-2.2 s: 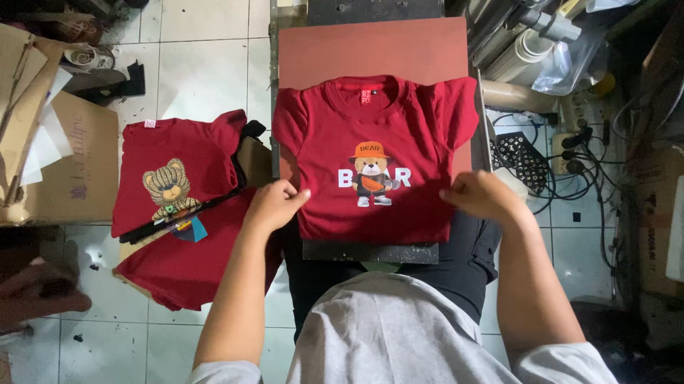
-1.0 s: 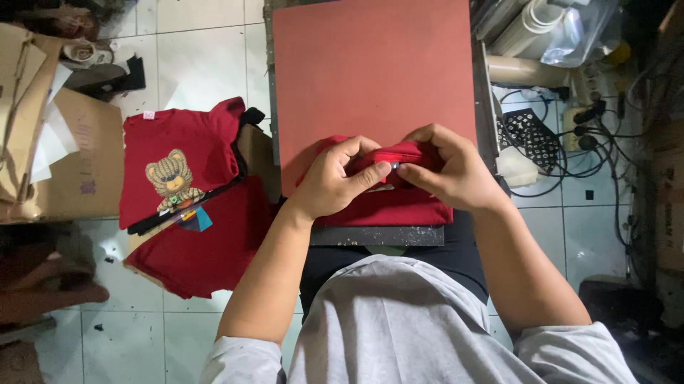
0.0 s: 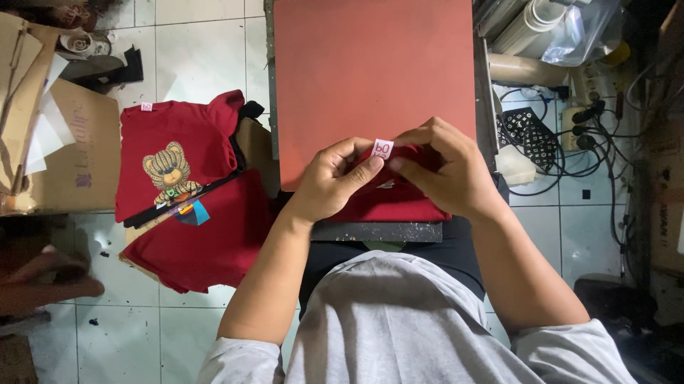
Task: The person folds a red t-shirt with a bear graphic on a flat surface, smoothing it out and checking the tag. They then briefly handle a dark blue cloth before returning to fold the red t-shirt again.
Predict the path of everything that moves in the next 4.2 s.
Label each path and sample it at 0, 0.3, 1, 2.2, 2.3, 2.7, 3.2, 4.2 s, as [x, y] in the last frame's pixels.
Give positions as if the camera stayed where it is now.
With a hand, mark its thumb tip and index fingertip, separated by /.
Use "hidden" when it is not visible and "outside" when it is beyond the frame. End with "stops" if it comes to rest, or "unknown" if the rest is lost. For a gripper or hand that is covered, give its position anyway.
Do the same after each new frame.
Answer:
left hand: [382, 162]/[387, 157] [387, 163]/[387, 159] [381, 166]/[384, 153] [383, 161]/[378, 149] [388, 168]/[387, 156] [382, 164]/[382, 154] [375, 170]/[373, 156] [382, 174]/[381, 159]
right hand: [392, 159]/[393, 139] [384, 156]/[385, 146] [398, 157]/[391, 153] [398, 164]/[398, 149] [401, 161]/[398, 146] [393, 170]/[393, 162] [399, 166]/[399, 154] [401, 164]/[405, 162]

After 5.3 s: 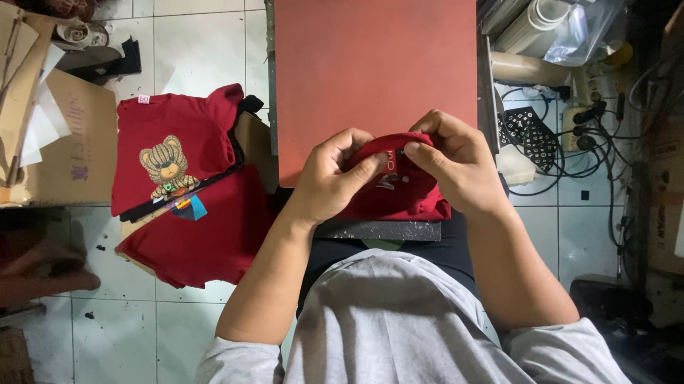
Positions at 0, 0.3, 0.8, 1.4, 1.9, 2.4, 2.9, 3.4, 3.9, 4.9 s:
red t-shirt with orange-hat BEAR print: [391, 186] [393, 187] [392, 184] [394, 186] [387, 186] [387, 185] [383, 181] [376, 117] [375, 119] [386, 44]
left hand: [385, 161]/[386, 153] [393, 167]/[391, 155] [386, 157]/[388, 149] [382, 169]/[378, 155] [378, 167]/[378, 144] [364, 180]/[337, 161] [310, 168]/[304, 151] [335, 99]/[315, 94] [314, 135]/[303, 137] [268, 20]/outside
right hand: [403, 154]/[407, 153] [402, 154]/[400, 150] [408, 147]/[416, 133] [402, 146]/[406, 139] [407, 143]/[406, 127] [437, 172]/[445, 158] [482, 169]/[483, 163] [444, 112]/[458, 111] [445, 128]/[454, 132] [520, 18]/outside

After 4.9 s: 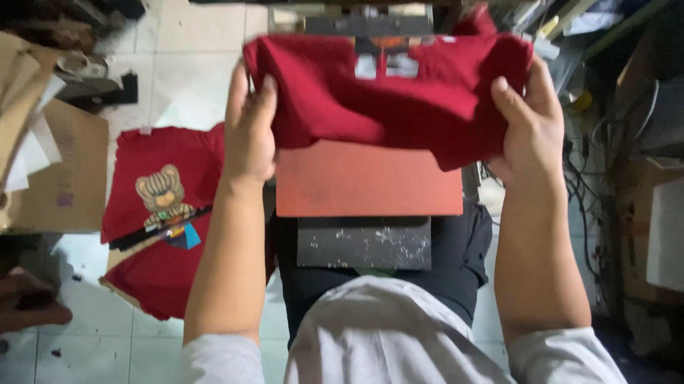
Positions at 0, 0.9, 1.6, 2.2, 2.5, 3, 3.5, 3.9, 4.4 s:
red t-shirt with orange-hat BEAR print: [385, 94] [368, 131] [368, 134] [376, 137] [383, 137] [374, 116] [375, 131] [383, 125] [391, 112]
left hand: [284, 71]/[268, 42] [297, 178]/[291, 176] [309, 168]/[295, 169] [280, 149]/[278, 153] [271, 107]/[270, 121] [300, 129]/[294, 134] [314, 163]/[307, 164] [286, 126]/[286, 135] [278, 86]/[282, 84]
right hand: [495, 77]/[512, 47] [443, 188]/[442, 188] [432, 167]/[443, 164] [476, 128]/[474, 121] [487, 108]/[495, 81] [449, 133]/[452, 121] [443, 168]/[445, 165] [485, 119]/[483, 112] [495, 99]/[507, 57]

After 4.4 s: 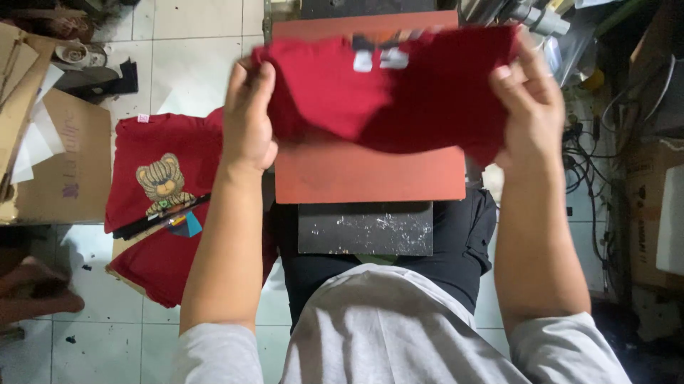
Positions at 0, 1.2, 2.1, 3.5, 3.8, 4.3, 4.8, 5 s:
red t-shirt with orange-hat BEAR print: [385, 91] [371, 111] [392, 113] [369, 105] [368, 105] [371, 103] [373, 11] [373, 11]
sliding press platen with reddish pad: [369, 165] [369, 165] [369, 165] [369, 165] [369, 165] [369, 165] [366, 100] [364, 97]
left hand: [266, 66]/[271, 64] [305, 161]/[299, 159] [245, 91]/[248, 89] [298, 166]/[292, 166] [299, 172]/[292, 171] [357, 167]/[353, 138] [309, 209]/[294, 175] [308, 206]/[284, 173]
right hand: [495, 75]/[510, 29] [441, 155]/[451, 141] [532, 83]/[548, 59] [440, 158]/[447, 147] [440, 168]/[452, 155] [379, 171]/[385, 139] [434, 205]/[446, 171] [434, 206]/[447, 171]

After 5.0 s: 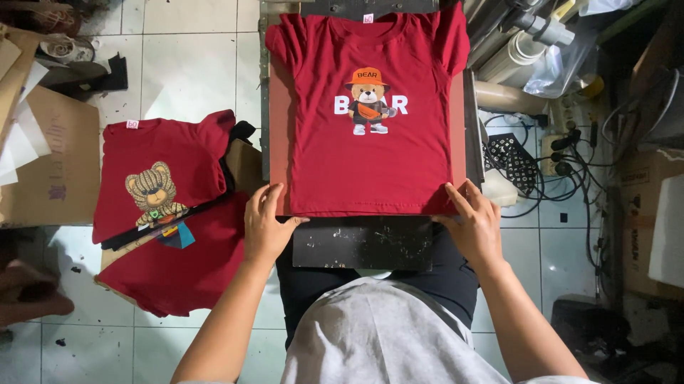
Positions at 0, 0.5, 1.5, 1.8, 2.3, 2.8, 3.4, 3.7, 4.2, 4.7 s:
dark blue cloth: hidden hidden hidden hidden hidden hidden hidden hidden outside [412, 59]
grey heat press head with lever: hidden outside outside outside outside outside outside outside outside [374, 13]
sliding press platen with reddish pad: [368, 119] [368, 94] [367, 24] outside stops
left hand: [305, 218]/[281, 184] [310, 200]/[282, 166] [351, 135]/[342, 107] [322, 130]/[308, 107] outside unknown
right hand: [434, 219]/[448, 184] [437, 199]/[449, 163] [377, 136]/[386, 108] [406, 132]/[417, 108] outside unknown

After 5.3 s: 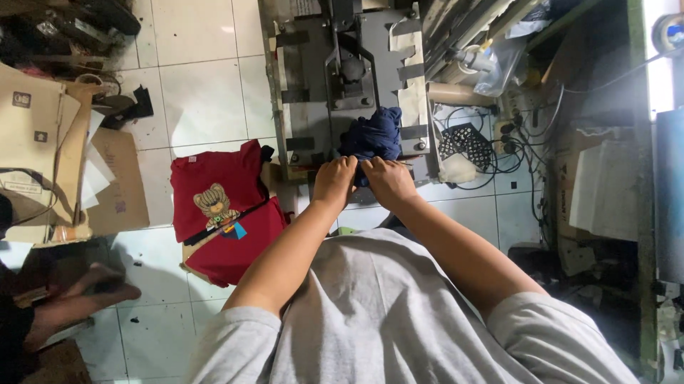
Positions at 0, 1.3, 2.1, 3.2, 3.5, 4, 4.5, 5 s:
dark blue cloth: [372, 137] [372, 136] [365, 6] outside outside outside hidden hidden
sliding press platen with reddish pad: [356, 155] [356, 155] [356, 155] [356, 155] [356, 155] [356, 155] [356, 155] [353, 141]
left hand: [352, 188]/[351, 167] [357, 189]/[353, 165] [357, 28]/outside outside outside [354, 160]/[355, 149] [353, 174]/[352, 161] [310, 162]/[304, 158]
right hand: [370, 178]/[369, 172] [370, 189]/[369, 168] [361, 48]/outside outside outside [391, 146]/[386, 137] [363, 180]/[358, 159] [397, 148]/[401, 139]

